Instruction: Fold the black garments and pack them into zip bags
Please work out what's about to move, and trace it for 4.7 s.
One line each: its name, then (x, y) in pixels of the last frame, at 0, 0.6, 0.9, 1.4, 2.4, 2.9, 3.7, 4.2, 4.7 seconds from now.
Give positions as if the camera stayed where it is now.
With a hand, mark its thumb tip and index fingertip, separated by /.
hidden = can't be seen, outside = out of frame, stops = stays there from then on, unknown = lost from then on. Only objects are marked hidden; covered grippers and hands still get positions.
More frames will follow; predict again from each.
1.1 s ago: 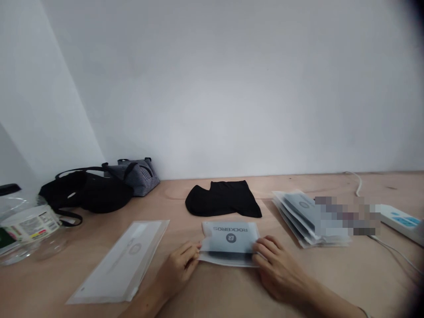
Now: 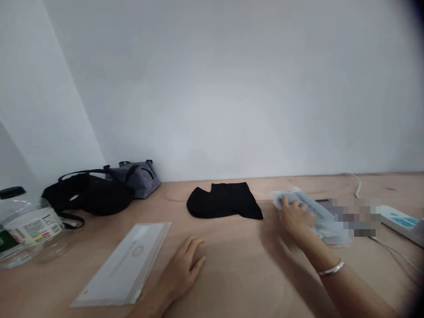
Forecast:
black balaclava: (225, 201) (225, 201) (225, 225) (226, 248) (224, 237) (223, 237) (230, 244) (236, 240) (241, 242)
left hand: (200, 258)/(205, 243) (210, 223)/(210, 214) (202, 252)/(208, 243) (189, 282)/(196, 285) (196, 217)/(196, 221) (215, 240)/(213, 224) (188, 251)/(186, 230) (198, 230)/(189, 213) (230, 264)/(238, 245)
right hand: (287, 209)/(286, 199) (242, 223)/(244, 213) (258, 249)/(253, 241) (282, 273)/(261, 264) (261, 216)/(255, 212) (233, 237)/(232, 222) (210, 256)/(211, 233) (206, 256)/(208, 232) (259, 241)/(261, 219)

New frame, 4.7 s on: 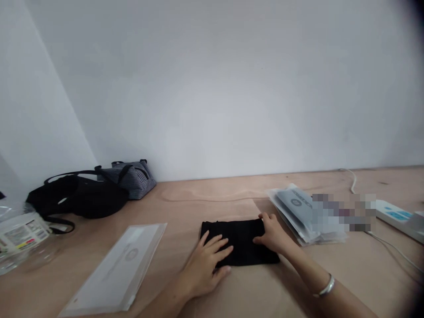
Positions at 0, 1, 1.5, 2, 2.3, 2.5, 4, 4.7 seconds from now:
black balaclava: (238, 242) (216, 253) (222, 252) (220, 247) (226, 244) (227, 251) (240, 244) (242, 236)
frosted ROCKBROS zip bag: (119, 268) (119, 268) (119, 268) (119, 268) (119, 268) (119, 268) (117, 269) (188, 260)
left hand: (228, 265)/(235, 245) (197, 228)/(197, 224) (212, 241)/(216, 227) (223, 292)/(222, 236) (212, 258)/(216, 228) (214, 243)/(213, 227) (153, 243)/(149, 250) (208, 240)/(207, 248)
right hand: (257, 239)/(259, 217) (217, 241)/(211, 219) (232, 280)/(220, 237) (235, 272)/(223, 245) (245, 242)/(233, 225) (243, 234)/(237, 224) (236, 272)/(231, 235) (240, 260)/(233, 233)

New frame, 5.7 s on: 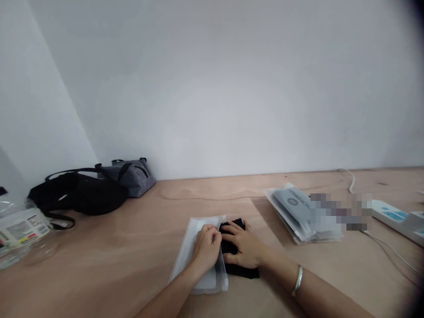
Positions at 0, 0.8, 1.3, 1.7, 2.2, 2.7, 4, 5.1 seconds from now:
black balaclava: (237, 251) (229, 268) (226, 261) (228, 253) hidden hidden hidden hidden
frosted ROCKBROS zip bag: (200, 255) (209, 240) (216, 236) (221, 237) (224, 239) (223, 237) (296, 180) (300, 199)
left hand: (217, 232)/(220, 240) (222, 280)/(229, 250) (220, 279)/(229, 248) (211, 257)/(222, 254) (187, 260)/(196, 260) (189, 259)/(196, 265) (199, 243)/(198, 223) unknown
right hand: (223, 262)/(215, 236) (241, 291)/(225, 246) (238, 258)/(233, 247) (241, 250)/(238, 250) (198, 271)/(201, 263) (222, 265)/(223, 267) (289, 191)/(279, 175) unknown

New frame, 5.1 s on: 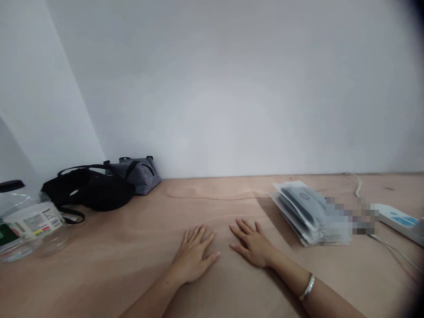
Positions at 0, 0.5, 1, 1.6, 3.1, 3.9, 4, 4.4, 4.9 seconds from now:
black balaclava: hidden hidden hidden hidden hidden (220, 240) (227, 246) (254, 239) (247, 223)
frosted ROCKBROS zip bag: (306, 201) (308, 201) (284, 198) (202, 271) (203, 270) (202, 270) (204, 271) (203, 271) (153, 257)

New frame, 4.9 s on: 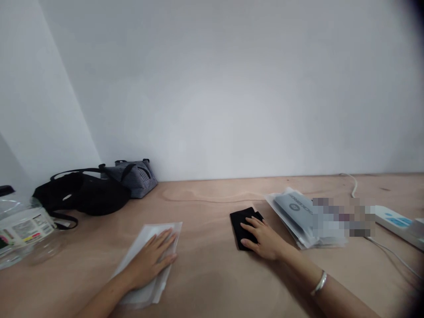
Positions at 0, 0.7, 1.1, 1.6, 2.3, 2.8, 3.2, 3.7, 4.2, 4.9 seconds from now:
black balaclava: (244, 226) (242, 227) (232, 229) (231, 229) (223, 232) (227, 231) (238, 258) (230, 258) (245, 259) (245, 259)
frosted ROCKBROS zip bag: (298, 211) (298, 211) (298, 211) (298, 211) (298, 211) (298, 211) (298, 211) (298, 211) (303, 211) (216, 260)
frosted ROCKBROS zip bag: (147, 263) (133, 264) stops
left hand: (175, 256)/(180, 235) (215, 267)/(210, 238) (212, 266)/(204, 232) (204, 236)/(213, 222) (197, 236)/(201, 225) (201, 217)/(203, 217) (197, 280)/(204, 272) (220, 267)/(216, 240) unknown
right hand: (244, 240)/(241, 225) (243, 220)/(238, 204) (245, 224)/(239, 218) (237, 236)/(234, 222) (249, 225)/(242, 217) (257, 220)/(251, 217) (284, 278)/(274, 268) (237, 264)/(234, 236) (280, 209)/(278, 198) (234, 243)/(224, 242)

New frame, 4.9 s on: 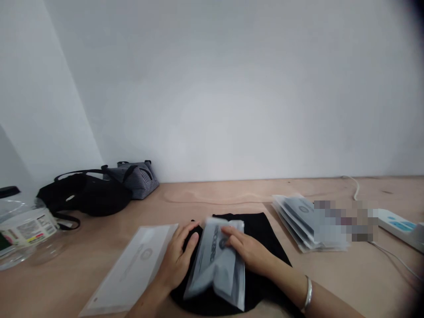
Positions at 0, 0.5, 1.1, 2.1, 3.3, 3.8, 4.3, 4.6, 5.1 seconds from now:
frosted ROCKBROS zip bag: (217, 262) (218, 271) hidden hidden (218, 273) (195, 263) (134, 274) stops
folded black garment: hidden hidden hidden hidden (253, 229) (253, 230) (247, 226) (235, 231) (240, 233)
left hand: (196, 235)/(201, 224) (240, 273)/(231, 236) unknown
right hand: (236, 246)/(225, 245) (235, 255)/(233, 230) (230, 224)/(230, 238) (243, 272)/(246, 282) (262, 217)/(266, 215) (258, 233)/(269, 225) (240, 215)/(247, 219) (248, 219)/(245, 221) (255, 232)/(250, 223)

